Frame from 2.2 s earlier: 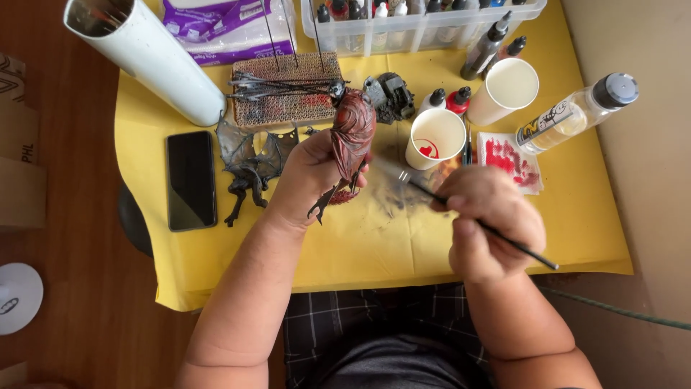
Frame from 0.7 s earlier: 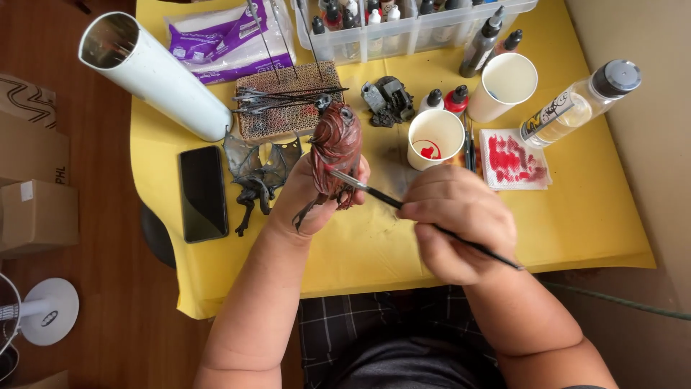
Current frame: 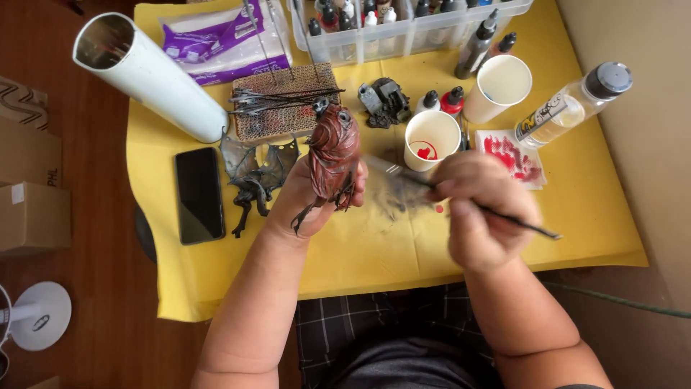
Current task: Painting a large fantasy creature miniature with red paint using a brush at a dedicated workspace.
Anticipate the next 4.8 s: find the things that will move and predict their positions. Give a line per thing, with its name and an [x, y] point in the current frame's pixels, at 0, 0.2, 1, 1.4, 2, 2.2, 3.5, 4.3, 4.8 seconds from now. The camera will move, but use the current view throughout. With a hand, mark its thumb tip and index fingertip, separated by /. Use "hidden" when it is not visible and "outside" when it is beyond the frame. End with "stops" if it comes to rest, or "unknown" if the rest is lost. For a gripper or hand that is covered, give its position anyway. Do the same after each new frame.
red cloaked creature miniature: [333, 155] [331, 156] [340, 154] [325, 148] [320, 163] [331, 166] [333, 168] [335, 161] [357, 210]
black-handled paintbrush: [462, 198] [448, 212] [443, 223] [531, 201] [494, 127] [470, 132] [555, 146] [599, 159] [551, 227]
left hand: [350, 171]/[357, 171] [349, 170]/[355, 173] [355, 176]/[358, 169] [350, 168]/[352, 167] [351, 166]/[355, 160] [350, 156]/[362, 161] [357, 170]/[363, 168] [363, 166]/[369, 176] [365, 194]/[378, 192]
right hand: [458, 198]/[447, 193] [447, 214]/[433, 207] [441, 223]/[428, 217] [529, 201]/[525, 194] [493, 124]/[492, 125] [462, 128]/[463, 128] [560, 139]/[555, 146] [600, 152]/[596, 151] [582, 241]/[561, 226]

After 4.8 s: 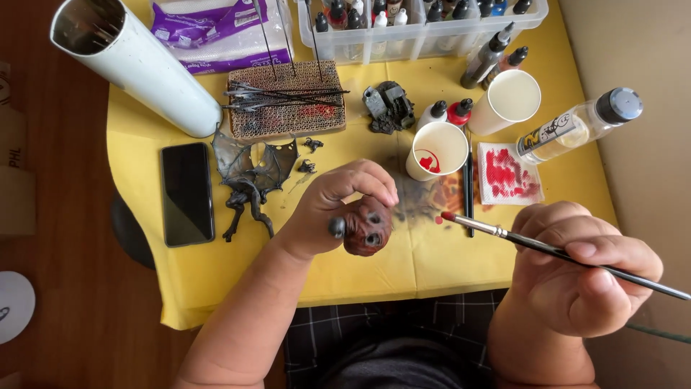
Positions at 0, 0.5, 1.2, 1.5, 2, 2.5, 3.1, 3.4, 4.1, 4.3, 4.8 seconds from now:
red cloaked creature miniature: [366, 225] [380, 216] [369, 204] [372, 200] [374, 198] [377, 199] [379, 194] [381, 194] [380, 189] [380, 186] [379, 182]
black-handled paintbrush: [564, 254] [567, 257] [501, 255] [493, 275] [497, 243] [498, 232] [500, 257] [508, 250] [523, 249] [500, 257] [504, 258]
left hand: [377, 209]/[389, 206] [354, 173]/[349, 191] [343, 179]/[336, 201] [339, 174]/[337, 199] [335, 169]/[340, 198] [335, 171]/[343, 199] [342, 165]/[347, 193] [348, 163]/[350, 192] [343, 159]/[351, 181] [341, 156]/[347, 183] [336, 155]/[344, 181]
right hand: [596, 271]/[574, 254] [583, 267]/[571, 253] [510, 265]/[498, 252] [504, 283]/[489, 271] [503, 251]/[491, 239] [504, 239]/[493, 227] [508, 263]/[492, 255] [509, 254]/[494, 246] [523, 247]/[512, 240] [484, 259]/[473, 247] [500, 266]/[485, 249]

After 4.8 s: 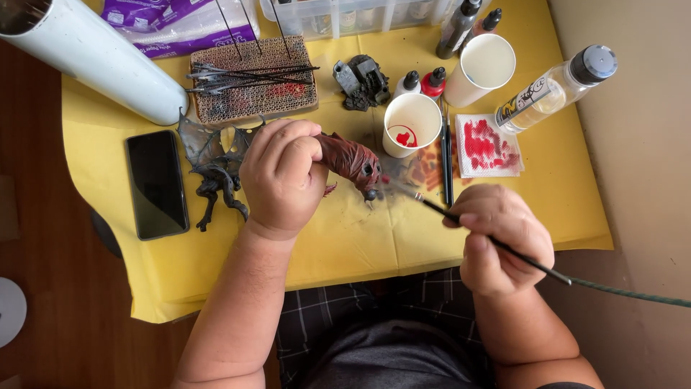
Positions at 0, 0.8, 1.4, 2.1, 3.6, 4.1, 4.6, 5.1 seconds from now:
black-handled paintbrush: [475, 230] [479, 225] [495, 210] [519, 200] [479, 215] [477, 211] [482, 206] [486, 207]
right hand: [471, 238]/[457, 223] [477, 232]/[463, 219] [492, 210]/[483, 202] [526, 201]/[517, 194] [467, 219]/[449, 207] [472, 218]/[453, 201] [477, 216]/[457, 199] [481, 212]/[459, 198]

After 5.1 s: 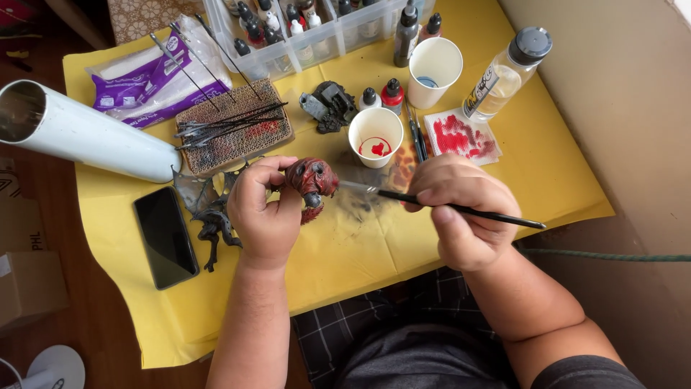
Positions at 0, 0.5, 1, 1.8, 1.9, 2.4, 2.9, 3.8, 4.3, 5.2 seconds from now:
red cloaked creature miniature: [310, 178] [307, 178] [316, 171] [311, 157] [310, 157] [310, 157] [310, 158] stops
black-handled paintbrush: [441, 204] [434, 185] [473, 182] [418, 193] [412, 196] [411, 213] [404, 209] [414, 207] [422, 193] [419, 198]
right hand: [434, 210]/[417, 200] [436, 189]/[421, 183] [483, 188]/[469, 175] [407, 181]/[404, 184] [399, 186]/[393, 186] [399, 203]/[388, 202] [393, 196]/[384, 196] [399, 202]/[388, 199] [408, 184]/[400, 187] [401, 185]/[390, 190]

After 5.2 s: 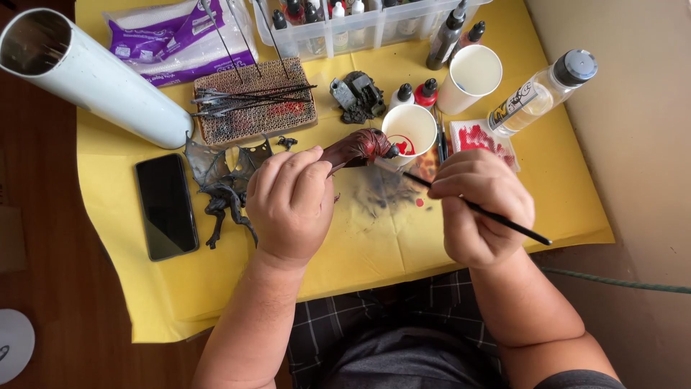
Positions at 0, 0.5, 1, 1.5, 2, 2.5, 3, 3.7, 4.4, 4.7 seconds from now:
red cloaked creature miniature: [353, 149] [350, 148] [348, 147] [346, 149] [339, 148] [339, 149] [338, 144] [338, 142] [305, 111] [306, 117]
black-handled paintbrush: [462, 202] [458, 203] [436, 201] [427, 206] [415, 209] [395, 208] [415, 198] [431, 195] [459, 198] [430, 192]
left hand: [316, 157]/[326, 168] [313, 155]/[323, 167] [309, 151]/[317, 164] [305, 152]/[313, 163] [299, 151]/[303, 156] [303, 154]/[304, 155] [306, 157]/[305, 149] [305, 156]/[303, 147] [290, 145]/[291, 143] [310, 152]/[302, 156]
right hand: [445, 187]/[431, 190] [448, 184]/[433, 189] [432, 192]/[414, 189] [421, 200]/[406, 196] [409, 201]/[393, 197] [391, 198]/[379, 200] [411, 188]/[397, 186] [420, 181]/[412, 182] [450, 192]/[443, 188] [421, 182]/[415, 180]

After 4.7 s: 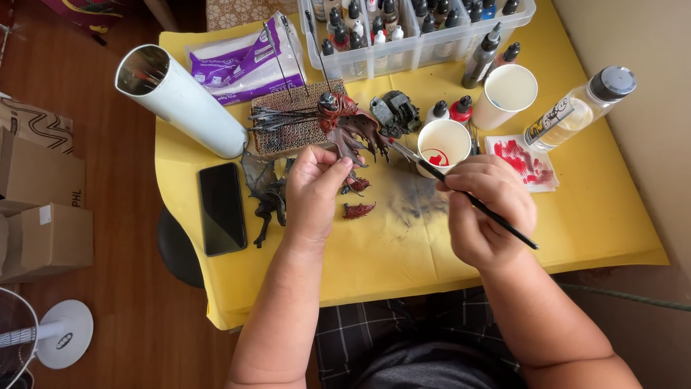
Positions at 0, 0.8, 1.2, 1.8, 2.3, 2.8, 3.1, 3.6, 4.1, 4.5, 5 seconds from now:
red cloaked creature miniature: [348, 128] [362, 134] [364, 135] [360, 135] [340, 128] [353, 135] [354, 141] [362, 134] [352, 129] [356, 127] [350, 123]
black-handled paintbrush: [461, 193] [415, 178] [417, 180] [464, 196] [579, 160] [484, 138] [478, 140] [474, 143] [572, 145] [556, 146] [562, 146]
left hand: [350, 159]/[343, 163] [366, 166]/[356, 172] [367, 168]/[357, 175] [361, 167]/[351, 173] [343, 163]/[332, 172] [350, 158]/[340, 166] stops
right hand: [452, 184]/[447, 183] [408, 173]/[402, 170] [411, 174]/[405, 171] [454, 187]/[447, 180] [578, 153]/[563, 156] [484, 135]/[483, 137] [472, 137]/[474, 135] [469, 138]/[471, 140] [575, 139]/[575, 142] [561, 140]/[558, 144] [569, 139]/[566, 142]

